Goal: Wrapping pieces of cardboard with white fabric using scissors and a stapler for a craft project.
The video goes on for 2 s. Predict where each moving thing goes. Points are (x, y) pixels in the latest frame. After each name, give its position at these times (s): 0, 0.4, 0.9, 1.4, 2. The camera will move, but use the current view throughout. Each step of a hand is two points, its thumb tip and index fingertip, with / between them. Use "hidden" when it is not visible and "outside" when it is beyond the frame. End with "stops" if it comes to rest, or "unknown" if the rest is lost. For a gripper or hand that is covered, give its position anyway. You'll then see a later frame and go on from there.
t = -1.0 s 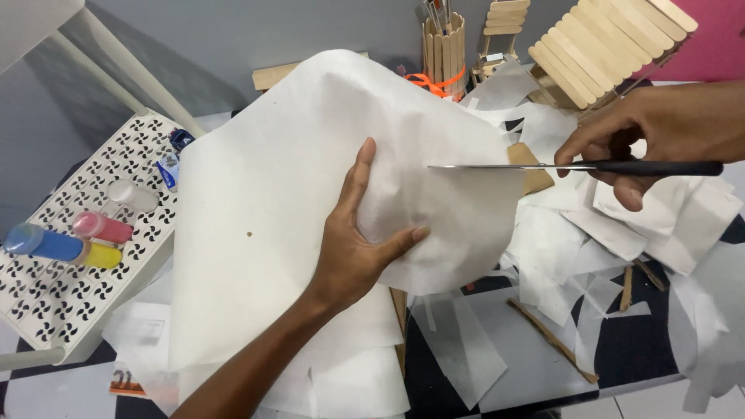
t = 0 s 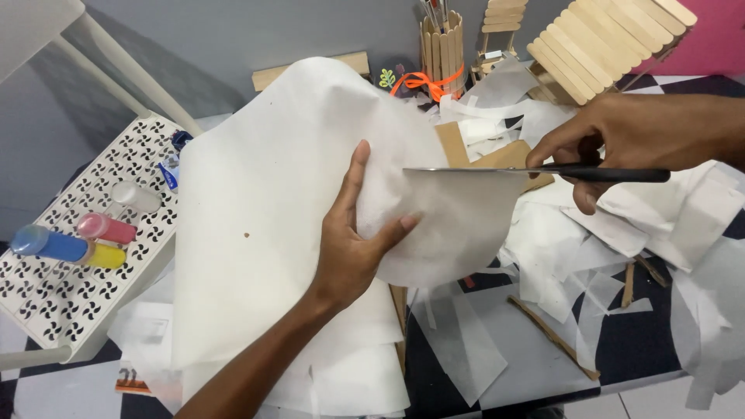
black-handled scissors: (534, 171) (528, 178) (520, 183) (511, 190) (508, 191)
left hand: (414, 219)/(361, 143) (421, 227)/(370, 144) (430, 234)/(385, 150) (432, 239)/(392, 154) (432, 241)/(394, 156)
right hand: (578, 211)/(532, 184) (570, 225)/(521, 186) (561, 230)/(521, 197) (553, 238)/(512, 203) (547, 235)/(509, 206)

